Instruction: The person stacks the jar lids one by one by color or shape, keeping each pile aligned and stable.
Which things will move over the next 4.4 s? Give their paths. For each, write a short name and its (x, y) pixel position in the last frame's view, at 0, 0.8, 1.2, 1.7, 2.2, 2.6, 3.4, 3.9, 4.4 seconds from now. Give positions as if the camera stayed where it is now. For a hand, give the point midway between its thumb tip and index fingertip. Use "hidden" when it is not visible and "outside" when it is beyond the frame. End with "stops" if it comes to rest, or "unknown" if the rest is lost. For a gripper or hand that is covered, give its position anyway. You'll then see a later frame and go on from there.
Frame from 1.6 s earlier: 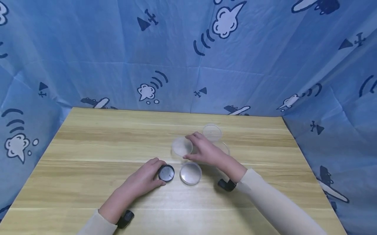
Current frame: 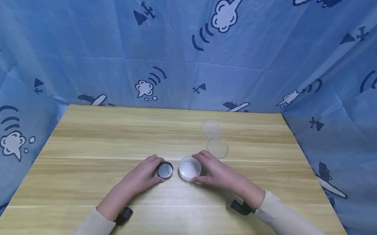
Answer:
right hand: (198, 169) (199, 169) (199, 169) (199, 169) (199, 168) (199, 168) (226, 146) stops

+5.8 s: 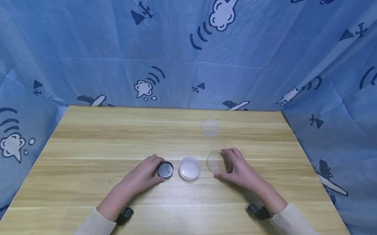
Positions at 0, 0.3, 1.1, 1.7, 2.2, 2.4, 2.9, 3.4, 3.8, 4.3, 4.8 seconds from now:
right hand: (225, 162) (226, 165) (225, 169) (226, 169) (226, 168) (225, 168) (230, 158) (231, 144) (229, 137) (226, 131) (221, 127)

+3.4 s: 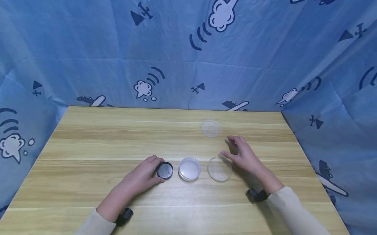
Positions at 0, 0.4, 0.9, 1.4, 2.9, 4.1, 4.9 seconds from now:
clear round plastic lid: (211, 129) (211, 129) (211, 129) (211, 129) (211, 129) (216, 144) (221, 164)
right hand: (231, 144) (228, 138) (226, 131) (221, 128) (219, 129) (225, 144) (228, 164)

